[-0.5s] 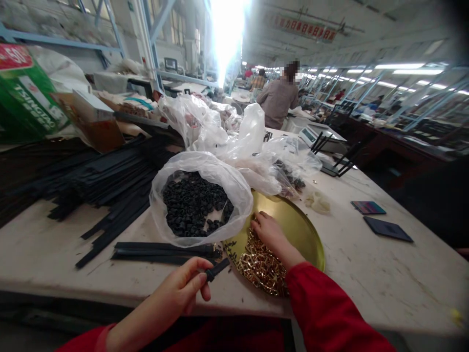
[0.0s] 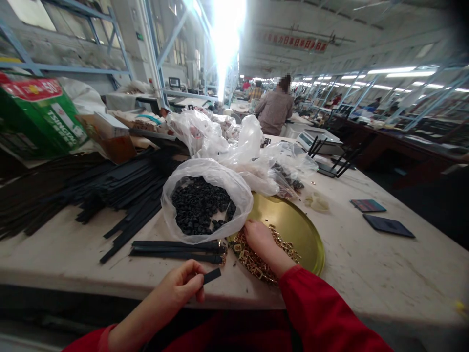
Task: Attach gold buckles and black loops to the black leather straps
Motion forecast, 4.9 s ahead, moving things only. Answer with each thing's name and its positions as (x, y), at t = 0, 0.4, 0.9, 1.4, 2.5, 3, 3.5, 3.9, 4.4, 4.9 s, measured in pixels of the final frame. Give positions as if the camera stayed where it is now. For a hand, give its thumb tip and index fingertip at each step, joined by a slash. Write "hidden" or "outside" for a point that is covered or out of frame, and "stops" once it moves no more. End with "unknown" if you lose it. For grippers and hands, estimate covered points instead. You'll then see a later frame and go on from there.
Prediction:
black leather strap: (210, 277) (208, 282) (207, 286) (207, 292) (217, 306) (219, 299) (211, 299) stops
gold buckle: hidden hidden hidden hidden (257, 276) (235, 289) (226, 289) (222, 289) (216, 303) (211, 304)
pile of gold buckles: (262, 254) (267, 254) (259, 254) (249, 248) (253, 252) stops
left hand: (208, 278)/(204, 281) (203, 282)/(204, 286) (202, 286)/(201, 293) (204, 293)/(202, 301) (213, 308)/(210, 317) (223, 300)/(222, 311) (215, 298)/(214, 309) (214, 298)/(213, 309) (212, 308)/(213, 317) (211, 307)/(205, 313)
right hand: (243, 227)/(241, 229) (233, 235)/(230, 234) (272, 256)/(274, 238) (252, 234)/(253, 224) (262, 281)/(258, 285) (237, 285)/(241, 293) (229, 290)/(233, 293) (225, 289)/(227, 284) (221, 293)/(224, 296) (217, 293)/(217, 306)

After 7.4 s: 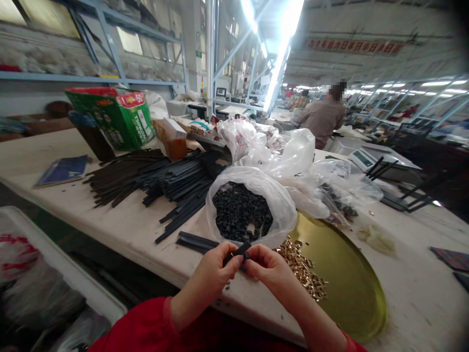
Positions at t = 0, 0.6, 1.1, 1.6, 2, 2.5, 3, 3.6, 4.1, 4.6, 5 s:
black leather strap: (236, 254) (251, 292) (245, 304) (241, 307) (238, 306) (233, 302) (233, 322) (249, 348) outside outside outside
gold buckle: hidden hidden hidden hidden (237, 305) (240, 306) (250, 317) (263, 331) (260, 346) outside outside
small black loop: (245, 255) (261, 290) (256, 304) (246, 307) (243, 306) (243, 316) (242, 327) (242, 335) outside outside hidden
left hand: (243, 257)/(241, 259) (257, 299)/(260, 306) (241, 307)/(237, 323) (239, 308)/(237, 327) (234, 316)/(249, 299) (238, 305)/(235, 306) (241, 325)/(243, 322) (240, 348)/(250, 342) outside/(260, 350) outside outside
right hand: (242, 264)/(245, 263) (258, 294)/(258, 298) (255, 304)/(258, 307) (249, 306)/(239, 304) (248, 300)/(246, 305) (246, 308)/(240, 304) (250, 319)/(257, 329) (248, 331)/(252, 335) (246, 349)/outside outside/(238, 347) outside

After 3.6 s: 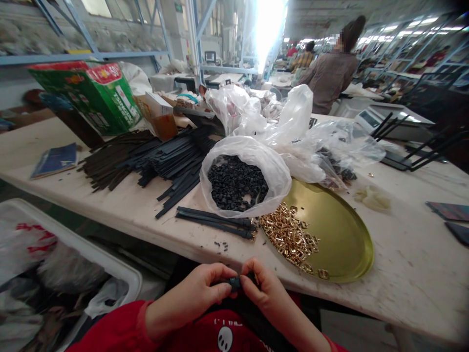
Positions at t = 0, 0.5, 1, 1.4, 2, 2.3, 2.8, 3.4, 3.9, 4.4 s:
black leather strap: (240, 291) (247, 316) (235, 305) (227, 329) (223, 346) (221, 332) (217, 336) (221, 266) (218, 225) (213, 221)
gold buckle: (253, 279) (250, 289) (240, 304) (232, 316) (220, 333) hidden hidden hidden hidden hidden
small black loop: (234, 283) (232, 299) (232, 305) hidden hidden hidden hidden hidden hidden hidden
left hand: (231, 292)/(241, 287) (232, 307)/(249, 292) (226, 313)/(227, 329) (223, 337)/outside outside (218, 339)/outside (218, 340)/outside (213, 263)/(208, 270) (198, 198)/(198, 200) (171, 187)/(173, 185)
right hand: (240, 279)/(244, 282) (238, 292)/(243, 296) (239, 296)/(232, 292) (233, 325)/(223, 322) (229, 349)/(214, 346) (231, 335)/(224, 328) (231, 340)/(221, 335) (236, 271)/(234, 270) (236, 235)/(239, 223) (239, 240)/(236, 229)

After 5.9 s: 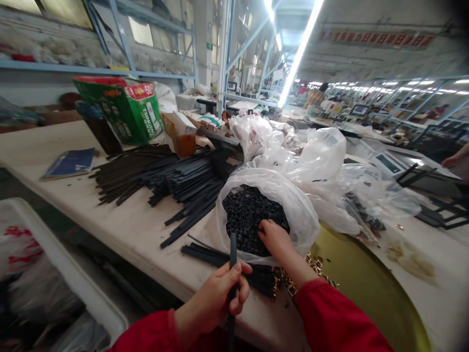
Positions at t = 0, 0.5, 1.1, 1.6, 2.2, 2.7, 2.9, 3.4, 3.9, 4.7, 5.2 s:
black leather strap: (233, 284) (257, 281) (254, 314) (265, 337) (273, 322) (274, 316) (275, 319) (268, 330) (269, 341) (270, 340) (273, 324)
gold buckle: hidden hidden hidden hidden (322, 273) (293, 334) (287, 334) (292, 320) (279, 342) (277, 344) (270, 321)
small black loop: (260, 230) (282, 259) (276, 306) hidden hidden hidden hidden hidden hidden hidden hidden
left hand: (243, 263)/(250, 272) (269, 284)/(269, 296) (270, 324)/(263, 336) (272, 350)/(273, 307) (266, 321)/(264, 337) (288, 331)/(280, 332) (280, 326)/(272, 336) (263, 337)/outside outside (279, 345)/outside (274, 330)/(260, 337)
right hand: (262, 233)/(259, 231) (288, 259)/(278, 252) (278, 310)/(275, 295) (276, 324)/(279, 282) (326, 277)/(322, 282) outside/(285, 346) (285, 343)/(282, 331) (302, 328)/(289, 304) (287, 347)/(275, 328) (289, 344)/outside (277, 330)/(278, 338)

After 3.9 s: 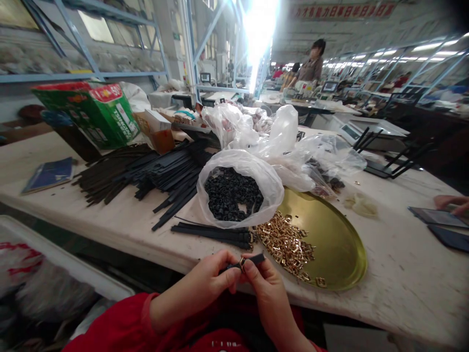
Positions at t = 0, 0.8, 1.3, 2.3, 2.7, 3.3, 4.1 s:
black leather strap: (234, 266) (235, 266) (238, 254) (229, 228) (230, 232) (223, 212) (226, 244)
gold buckle: (242, 265) (240, 266) (237, 257) (233, 235) (231, 237) hidden hidden
small black loop: hidden hidden hidden hidden hidden (257, 195) (239, 238)
left hand: (242, 273)/(240, 276) (241, 266)/(234, 275) (239, 260)/(231, 268) (232, 240)/(230, 249) (232, 244)/(234, 240) (228, 219)/(231, 223) (230, 248)/(229, 255)
right hand: (245, 264)/(241, 260) (247, 263)/(246, 272) (243, 261)/(244, 266) (237, 235)/(240, 240) (238, 240)/(234, 250) (260, 196)/(255, 198) (240, 239)/(239, 241)

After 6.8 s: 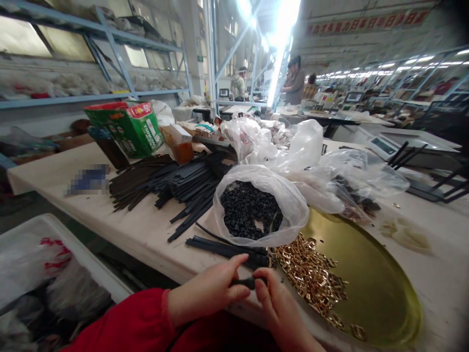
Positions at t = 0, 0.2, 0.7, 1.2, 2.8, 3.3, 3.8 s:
black leather strap: (242, 284) (236, 240) (228, 241) (234, 246) stops
black leather strap: hidden hidden (199, 201) (219, 258) (173, 286) (223, 327) (221, 328)
small black loop: hidden hidden hidden (270, 221) (283, 272) (265, 283) (261, 281)
left hand: (243, 289)/(248, 259) (233, 237)/(231, 238) (205, 206)/(201, 205) (220, 258)/(222, 264) unknown
right hand: (259, 279)/(253, 276) (263, 243)/(263, 247) (262, 248)/(263, 244) (271, 225)/(268, 221) (283, 272)/(286, 270) (267, 287)/(258, 278) (266, 280)/(264, 288)

